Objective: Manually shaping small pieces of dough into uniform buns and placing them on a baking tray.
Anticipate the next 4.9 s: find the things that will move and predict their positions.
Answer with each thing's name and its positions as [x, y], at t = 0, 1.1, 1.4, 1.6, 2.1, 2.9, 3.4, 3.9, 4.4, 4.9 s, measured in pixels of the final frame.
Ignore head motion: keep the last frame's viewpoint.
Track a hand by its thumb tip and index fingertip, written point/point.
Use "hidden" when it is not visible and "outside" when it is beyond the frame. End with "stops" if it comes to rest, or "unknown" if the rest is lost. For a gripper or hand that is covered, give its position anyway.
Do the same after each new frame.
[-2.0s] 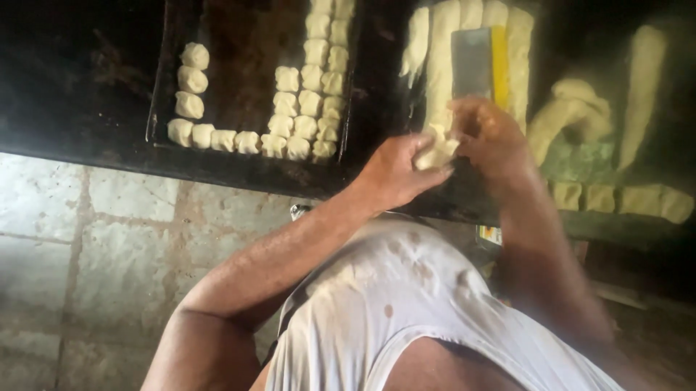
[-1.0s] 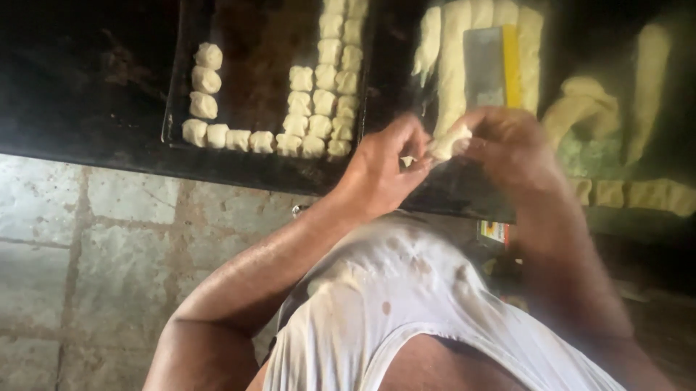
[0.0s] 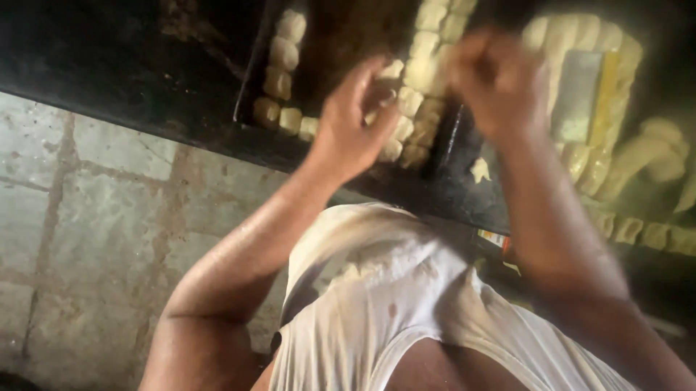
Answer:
dough bun piece: [437, 70] [374, 51] [368, 44] [364, 47] [380, 49] stops
dough bun piece: [601, 225] [601, 225] [601, 225] [601, 225] [601, 225] [615, 201] [475, 135] [509, 163] [530, 175] [490, 164]
small dough scrap: [480, 169] [480, 169] [480, 169] [480, 169] [480, 169] [480, 169] [503, 184] hidden hidden hidden
left hand: [397, 108]/[384, 62] [371, 42]/[373, 37] [367, 42]/[366, 43] [364, 40]/[358, 40] [327, 55]/[324, 49] [439, 120]/[440, 84] [442, 138]/[436, 120] [466, 156]/[473, 153] [477, 170]/[465, 168] [462, 161]/[470, 147]
right hand: [455, 69]/[454, 62] [530, 175]/[525, 167] [522, 184]/[520, 178] [544, 190]/[539, 184] [591, 202]/[591, 198] [544, 217]/[553, 210] [479, 181]/[475, 175] [481, 151]/[490, 141] [490, 152]/[495, 141] [465, 177]/[475, 170]

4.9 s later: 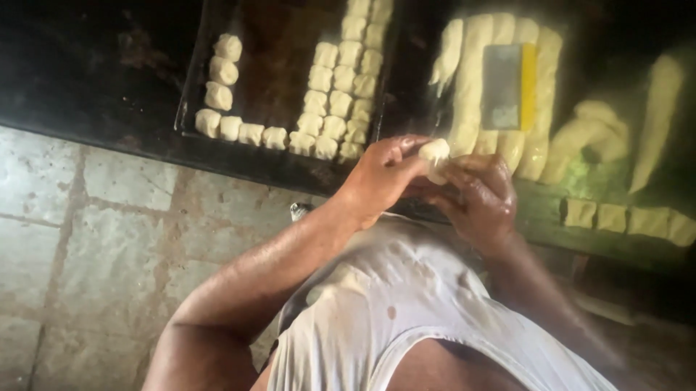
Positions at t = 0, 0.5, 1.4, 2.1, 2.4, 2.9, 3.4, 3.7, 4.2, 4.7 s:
dough bun piece: [435, 156] [377, 141] [375, 42] [344, 36] stops
dough bun piece: [580, 214] [580, 214] hidden [479, 173] [397, 121] [395, 122] [420, 130] [432, 141] [438, 136] [413, 130]
left hand: [433, 159]/[442, 145] [383, 141]/[369, 99] [356, 40]/[358, 24] [468, 181]/[464, 161] [396, 136]/[390, 113] [398, 132]/[393, 120] [426, 137]/[428, 130] [427, 132]/[430, 123] [437, 151]/[434, 129] [412, 134]/[408, 128]
right hand: [440, 174]/[447, 166] [415, 130]/[410, 117] [574, 200]/[570, 190] [486, 173]/[481, 159] [448, 86]/[458, 83] [436, 169]/[425, 154] [432, 136]/[439, 117] [442, 155]/[439, 140] [450, 139]/[452, 124] [422, 129]/[417, 112]

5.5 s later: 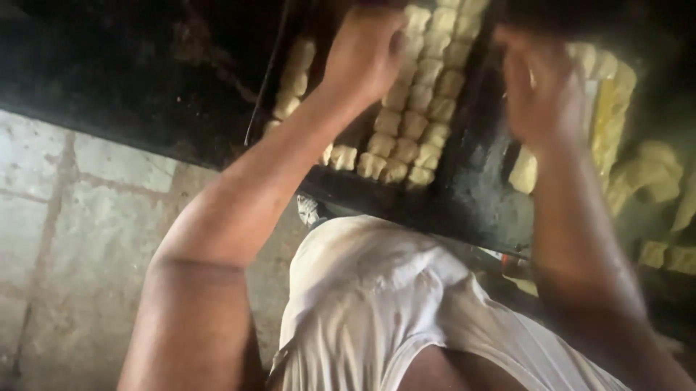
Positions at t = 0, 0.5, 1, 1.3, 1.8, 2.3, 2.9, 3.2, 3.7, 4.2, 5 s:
dough bun piece: [414, 18] [460, 29] [460, 29] [460, 29] [460, 29] [460, 29] [460, 29] [460, 29] hidden hidden hidden
dough bun piece: [652, 254] [660, 252] [664, 251] [582, 235] [491, 148] [519, 152] [547, 186] [538, 181] [542, 181] [520, 192] [475, 167]
short ragged dough strip: [517, 89] [517, 89] [517, 89] [517, 89] [511, 66] [497, 101] [474, 153] stops
left hand: [400, 41]/[402, 27] [405, 13]/[403, 15] [524, 122]/[535, 105] [546, 228]/[550, 201] [456, 155]/[451, 134] [495, 148]/[494, 132] [514, 189]/[506, 189] [505, 174]/[509, 173] [512, 195]/[498, 151] [501, 199]/[494, 176] [451, 170]/[431, 118]
right hand: [509, 64]/[503, 45] [665, 249]/[661, 242] [644, 259]/[661, 252] [551, 233]/[549, 220] [508, 71]/[504, 72] [491, 201]/[486, 195] [513, 176]/[519, 166] [502, 206]/[512, 188] [526, 165]/[530, 161] [494, 172]/[500, 162] [473, 149]/[471, 136]

